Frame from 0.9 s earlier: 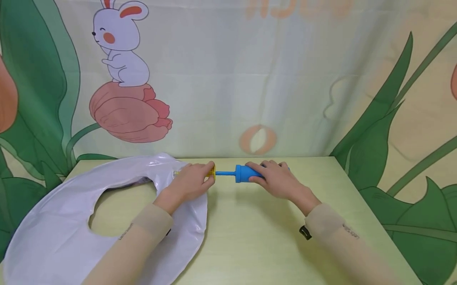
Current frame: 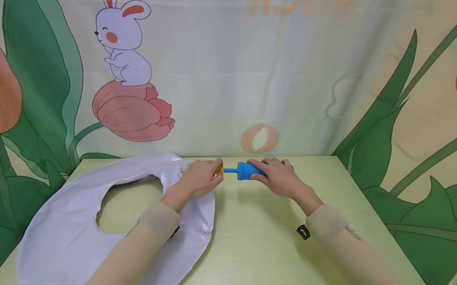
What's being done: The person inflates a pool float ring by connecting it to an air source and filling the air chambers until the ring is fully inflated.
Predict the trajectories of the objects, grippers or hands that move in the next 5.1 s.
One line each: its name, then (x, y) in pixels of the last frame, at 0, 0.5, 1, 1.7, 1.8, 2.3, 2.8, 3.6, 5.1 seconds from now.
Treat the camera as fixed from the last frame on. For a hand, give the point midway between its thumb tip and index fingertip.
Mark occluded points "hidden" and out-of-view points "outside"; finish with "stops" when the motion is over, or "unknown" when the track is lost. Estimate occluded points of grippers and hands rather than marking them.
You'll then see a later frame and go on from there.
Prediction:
white inflatable pool ring: (120, 224) (115, 225) (109, 225) (124, 224) (120, 224) (108, 224) (124, 223) (106, 224) (112, 223)
left hand: (216, 169) (212, 171) (206, 167) (218, 169) (215, 169) (205, 167) (219, 167) (203, 167) (208, 167)
right hand: (243, 166) (239, 167) (258, 164) (237, 165) (242, 165) (258, 163) (236, 164) (258, 163) (250, 163)

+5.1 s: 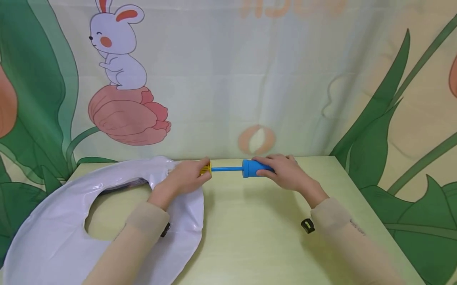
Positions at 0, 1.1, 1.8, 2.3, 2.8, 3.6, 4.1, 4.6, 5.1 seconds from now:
white inflatable pool ring: (108, 228) (104, 227) (117, 228) (106, 227) (112, 228) (107, 227) (108, 228) (116, 228) (105, 227)
blue and yellow hand pump: (241, 169) (244, 171) (232, 173) (244, 170) (240, 171) (244, 170) (242, 171) (232, 176) (244, 166)
left hand: (205, 169) (202, 170) (215, 171) (203, 170) (209, 171) (204, 171) (207, 172) (213, 174) (199, 169)
right hand: (247, 164) (256, 166) (230, 167) (254, 166) (242, 166) (254, 166) (247, 167) (233, 169) (256, 163)

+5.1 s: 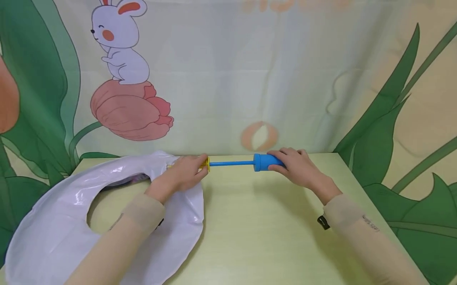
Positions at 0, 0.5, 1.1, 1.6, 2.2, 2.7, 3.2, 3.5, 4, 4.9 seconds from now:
white inflatable pool ring: (109, 222) (120, 223) (117, 221) (116, 221) (118, 221) (109, 222) (125, 220) (119, 221) (111, 223) (115, 221)
blue and yellow hand pump: (247, 163) (239, 165) (245, 164) (246, 164) (237, 167) (245, 159) (235, 162) (240, 164) (246, 161) (242, 163)
left hand: (202, 166) (215, 166) (209, 165) (210, 165) (210, 166) (201, 162) (218, 163) (211, 165) (205, 162) (208, 164)
right hand: (259, 160) (242, 162) (253, 161) (255, 160) (241, 163) (258, 155) (237, 158) (245, 160) (258, 155) (250, 159)

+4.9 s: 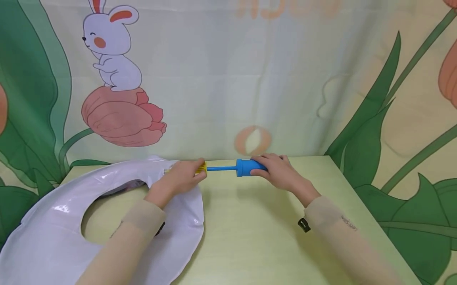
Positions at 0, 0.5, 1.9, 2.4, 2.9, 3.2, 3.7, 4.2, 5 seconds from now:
right hand: (244, 163) (247, 162) (238, 163) (239, 166) (253, 163) (241, 163) (236, 168) (252, 163) (234, 163)

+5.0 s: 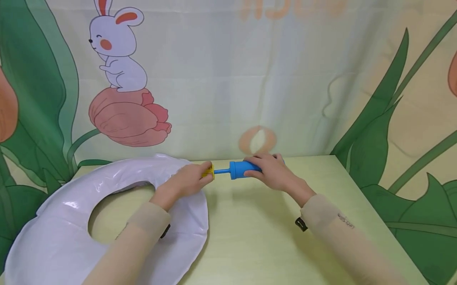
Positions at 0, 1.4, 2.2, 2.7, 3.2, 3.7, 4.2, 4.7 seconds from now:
white inflatable pool ring: (111, 226) (110, 227) (115, 226) (104, 227) (106, 227) (117, 227) (101, 227) (115, 224)
left hand: (207, 172) (206, 171) (212, 173) (201, 172) (204, 173) (211, 173) (198, 170) (211, 169)
right hand: (238, 165) (247, 164) (235, 167) (247, 164) (247, 165) (232, 167) (254, 161) (235, 163)

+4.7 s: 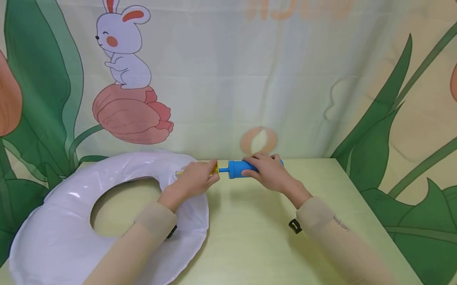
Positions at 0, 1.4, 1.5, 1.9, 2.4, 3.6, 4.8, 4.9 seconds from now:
blue and yellow hand pump: (234, 169) (235, 170) (234, 170) (242, 168) (239, 164) (246, 169) stops
right hand: (236, 165) (235, 166) (233, 167) (252, 166) (244, 161) (255, 165) (261, 166) (255, 165)

